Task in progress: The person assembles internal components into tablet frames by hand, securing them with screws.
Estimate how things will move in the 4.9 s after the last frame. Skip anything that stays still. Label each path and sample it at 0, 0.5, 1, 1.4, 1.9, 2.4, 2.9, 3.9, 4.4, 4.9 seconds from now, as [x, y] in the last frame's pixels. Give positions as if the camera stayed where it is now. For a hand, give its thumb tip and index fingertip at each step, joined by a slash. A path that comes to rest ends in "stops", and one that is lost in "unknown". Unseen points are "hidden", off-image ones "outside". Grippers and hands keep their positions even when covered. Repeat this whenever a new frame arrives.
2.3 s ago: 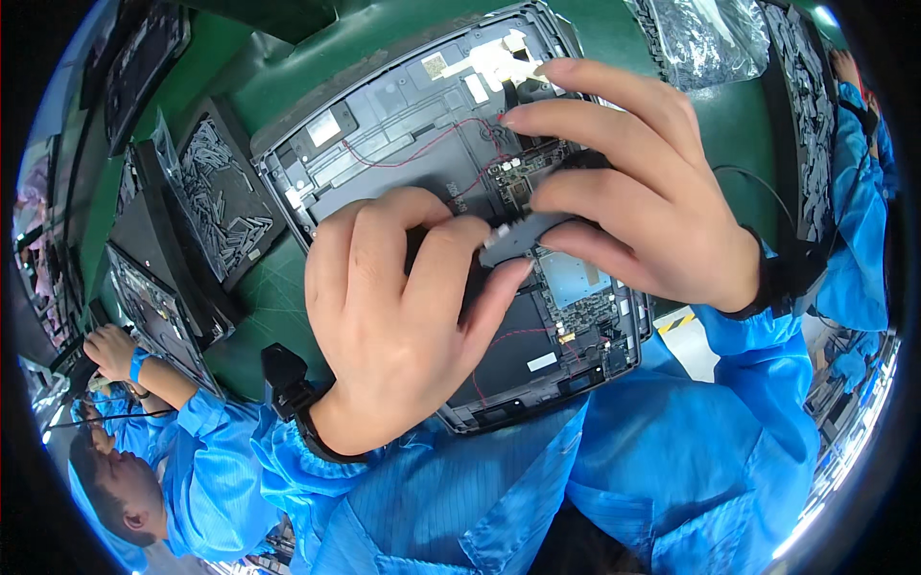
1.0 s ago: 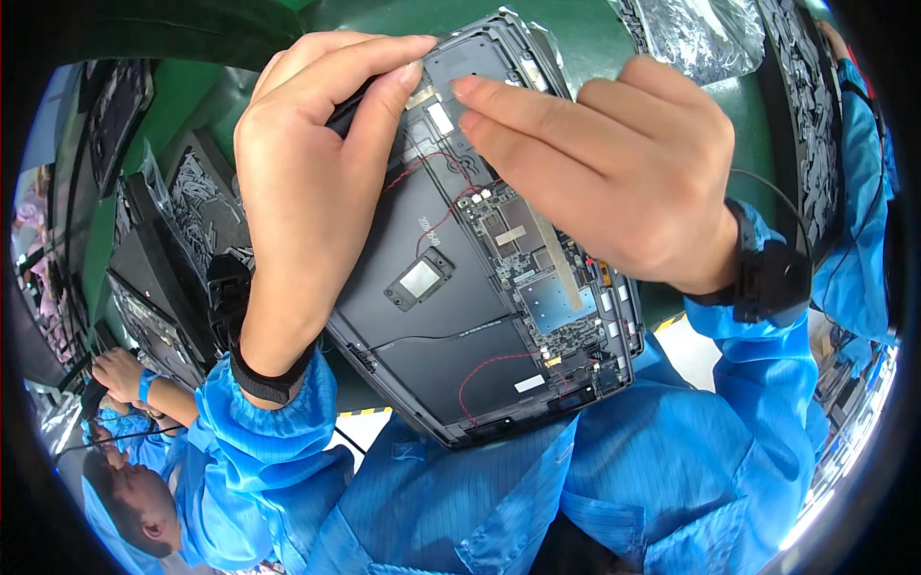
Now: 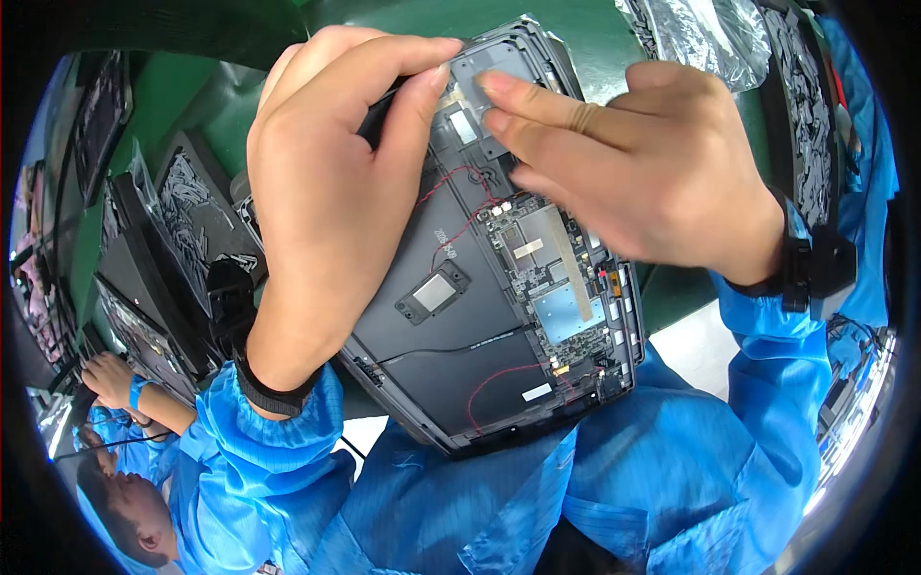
open grey tablet frame: [463, 252] [458, 297] [445, 311] [701, 342] outside hidden hidden hidden hidden hidden
open grey tablet frame: hidden hidden hidden hidden hidden hidden hidden hidden [504, 343] [496, 264]
flat grey cover plate: [491, 72] [472, 102] [499, 64] outside hidden hidden hidden hidden hidden hidden
flat grey cover plate: hidden hidden hidden hidden hidden hidden hidden outside [414, 29] [508, 57]
left hand: [418, 80]/[434, 50] [242, 296]/[192, 237] [383, 408]/[333, 337] [514, 254]/[439, 137] [338, 299]/[350, 251] [296, 277]/[295, 252] [279, 246]/[284, 230] outside [284, 77]/[349, 38] [431, 70]/[443, 59]
right hand: [557, 158]/[535, 130] [613, 224]/[612, 134] [596, 301]/[597, 190] [769, 303]/[755, 211] unknown

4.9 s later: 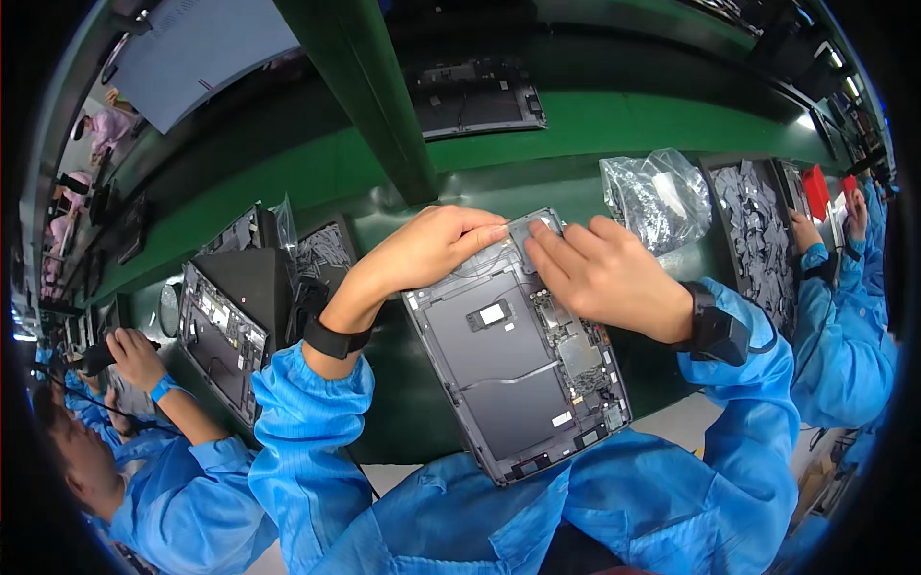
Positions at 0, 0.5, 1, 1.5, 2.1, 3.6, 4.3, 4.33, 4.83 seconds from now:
flat grey cover plate: [535, 234] [539, 317] [528, 317] stops
small black button piece: hidden hidden hidden [612, 204] [540, 224] [546, 213] [549, 214] stops
left hand: [501, 236]/[505, 232] [434, 241]/[440, 230] [335, 312]/[329, 297] [332, 310]/[327, 305] [324, 321]/[322, 315] [334, 300]/[328, 299] [332, 290]/[328, 284] [332, 289]/[328, 282] [316, 293]/[313, 275]
right hand: [566, 268]/[549, 239] [581, 353]/[573, 333] [619, 220]/[617, 213] [616, 209]/[612, 201] [550, 218]/[557, 213] [554, 219]/[550, 205] [562, 219]/[558, 210] stops

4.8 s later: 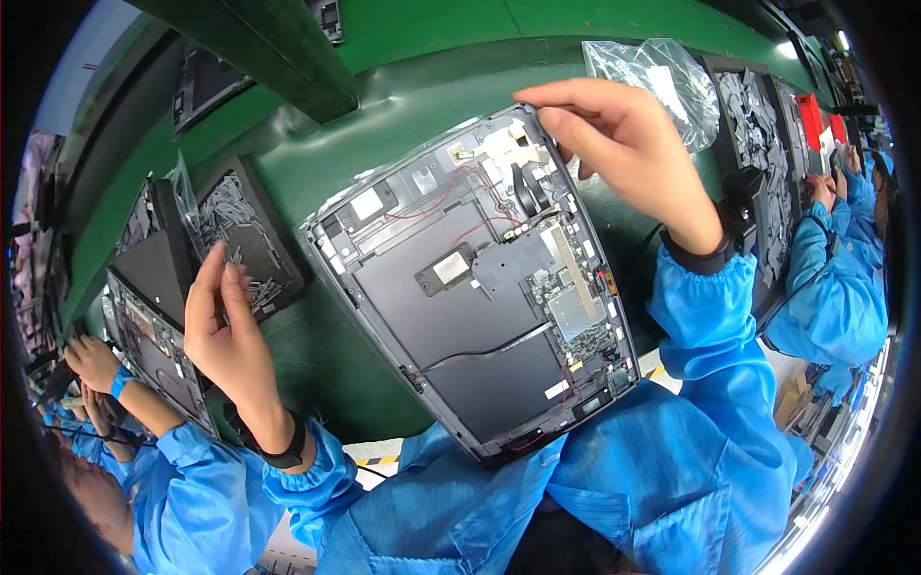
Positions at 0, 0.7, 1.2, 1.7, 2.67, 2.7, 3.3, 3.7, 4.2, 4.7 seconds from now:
small black button piece: [531, 111] [526, 116] [450, 154] [525, 131] [524, 111] [525, 111] hidden hidden hidden hidden
thin grey button strip: [226, 244] [233, 265] [250, 266] [256, 261] [260, 256] [261, 256] [313, 268] [486, 234] [530, 192] [507, 113]
left hand: [227, 270]/[219, 246] [230, 287]/[223, 269] [245, 281]/[238, 262] [248, 279]/[242, 257] [253, 273]/[247, 255] [254, 272]/[248, 255] [303, 291]/[285, 255] [459, 245]/[419, 172] [510, 212]/[480, 135] [465, 122]/[477, 80]
right hand: [551, 125]/[535, 103] [548, 123]/[542, 108] [472, 154]/[469, 136] [543, 129]/[549, 116] [540, 119]/[532, 100] [539, 117]/[532, 98] [550, 105]/[532, 75] [525, 234]/[483, 209] [563, 198]/[548, 176] [541, 131]/[546, 112]

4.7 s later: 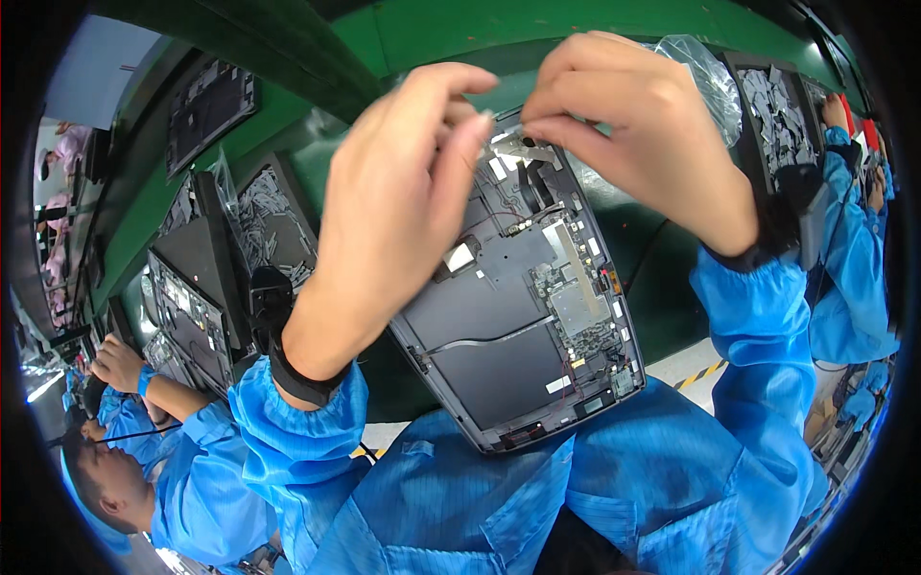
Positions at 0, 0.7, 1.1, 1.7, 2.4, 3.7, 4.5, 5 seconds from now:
flat grey cover plate: [512, 259] [512, 259] [512, 259] [512, 259] [512, 259] [517, 147] [508, 135] [515, 133]
thin grey button strip: [511, 115] [495, 122] [490, 126] [486, 121] hidden hidden hidden hidden
left hand: [471, 123]/[480, 85] [478, 139]/[480, 123] [478, 142]/[479, 130] [474, 135]/[473, 122] [477, 137]/[475, 125] [484, 105]/[488, 92] [469, 136]/[483, 109] [470, 143]/[493, 111]
right hand: [544, 130]/[546, 113] [513, 123]/[522, 109] [511, 110]/[512, 103] [528, 131]/[525, 116] [528, 125]/[534, 116] [585, 203]/[558, 175] [563, 188]/[532, 163] [572, 173]/[540, 153]

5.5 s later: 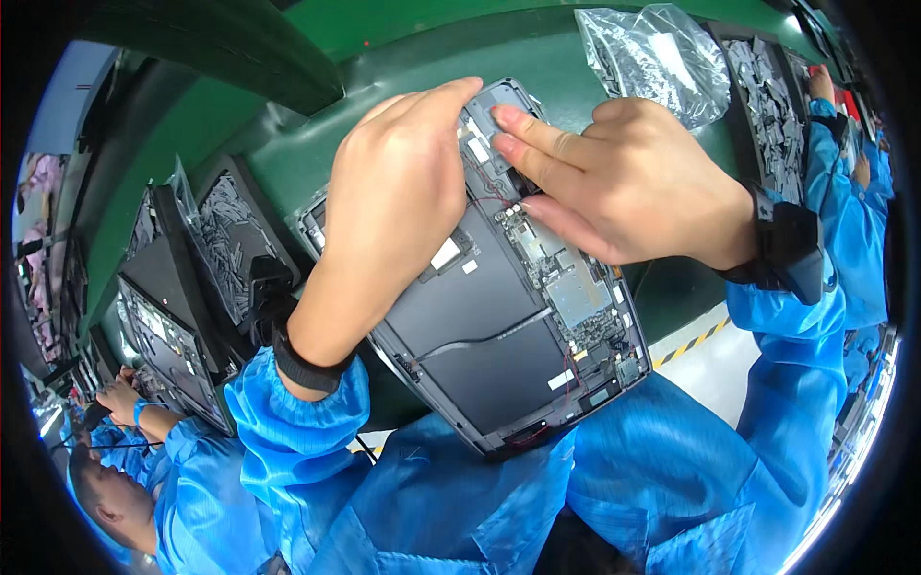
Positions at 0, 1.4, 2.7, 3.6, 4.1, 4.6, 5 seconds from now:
open grey tablet frame: [484, 276] [560, 126] outside stops
flat grey cover plate: [499, 109] outside hidden hidden hidden hidden hidden
flat grey cover plate: hidden hidden [515, 108] [506, 231] stops
small black button piece: hidden hidden hidden hidden hidden [613, 93] [580, 97]
thin grey button strip: hidden hidden hidden hidden hidden [256, 253] [352, 256]
left hand: [444, 126]/[469, 89] [430, 215]/[373, 88] [415, 175]/[422, 124] [263, 287]/[252, 270] [261, 273]/[259, 275] [252, 259]/[245, 252] [345, 267]/[336, 244]
right hand: [545, 196]/[528, 149] [650, 290]/[652, 179] [557, 152]/[520, 108] [634, 125]/[627, 108] [620, 94]/[623, 94] [620, 95]/[618, 86] [588, 89]/[578, 85]

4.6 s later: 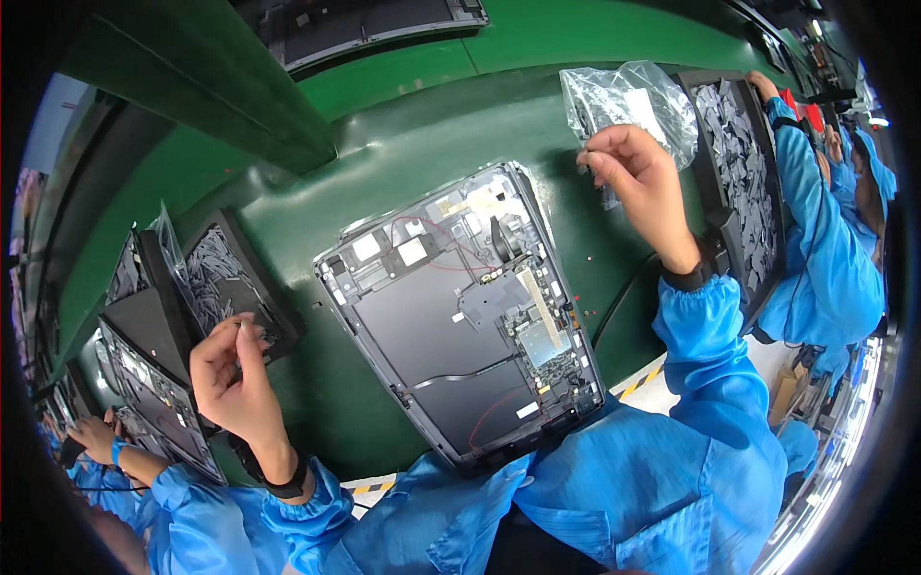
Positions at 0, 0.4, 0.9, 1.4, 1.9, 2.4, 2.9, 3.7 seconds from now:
small black button piece: [584, 154] [556, 165] [511, 174] [496, 173] [500, 168] [496, 167] hidden hidden
thin grey button strip: [243, 322] [347, 334] [412, 322] [410, 322] [406, 321] [402, 313] [434, 292] [549, 156]
left hand: [239, 328]/[232, 321] [341, 345]/[331, 323] [404, 333]/[401, 310] [404, 333]/[401, 310] [407, 331]/[401, 308] [397, 323]/[391, 299] [414, 313]/[393, 244] [472, 207]/[454, 143]
right hand: [591, 155]/[590, 146] [564, 158]/[554, 153] [519, 176]/[512, 172] [510, 176]/[501, 162] [513, 175]/[510, 156] [516, 177]/[520, 177] [488, 268]/[471, 247] [575, 153]/[543, 142]

